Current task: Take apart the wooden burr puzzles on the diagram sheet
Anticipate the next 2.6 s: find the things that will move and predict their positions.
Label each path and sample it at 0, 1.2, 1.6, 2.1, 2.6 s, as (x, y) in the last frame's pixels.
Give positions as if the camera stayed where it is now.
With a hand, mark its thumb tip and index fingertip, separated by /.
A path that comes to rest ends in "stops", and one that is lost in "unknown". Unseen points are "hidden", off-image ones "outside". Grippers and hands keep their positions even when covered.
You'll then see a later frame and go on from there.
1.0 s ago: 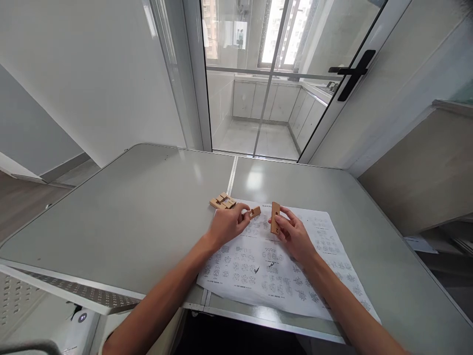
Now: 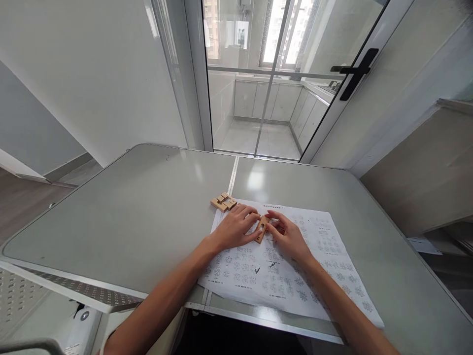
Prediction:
notched wooden puzzle piece: (262, 229) (251, 217) (248, 217) stops
left hand: (261, 230)/(262, 222) (251, 223)/(258, 210) (260, 237)/(266, 231) (258, 239)/(262, 238) (258, 239)/(262, 238)

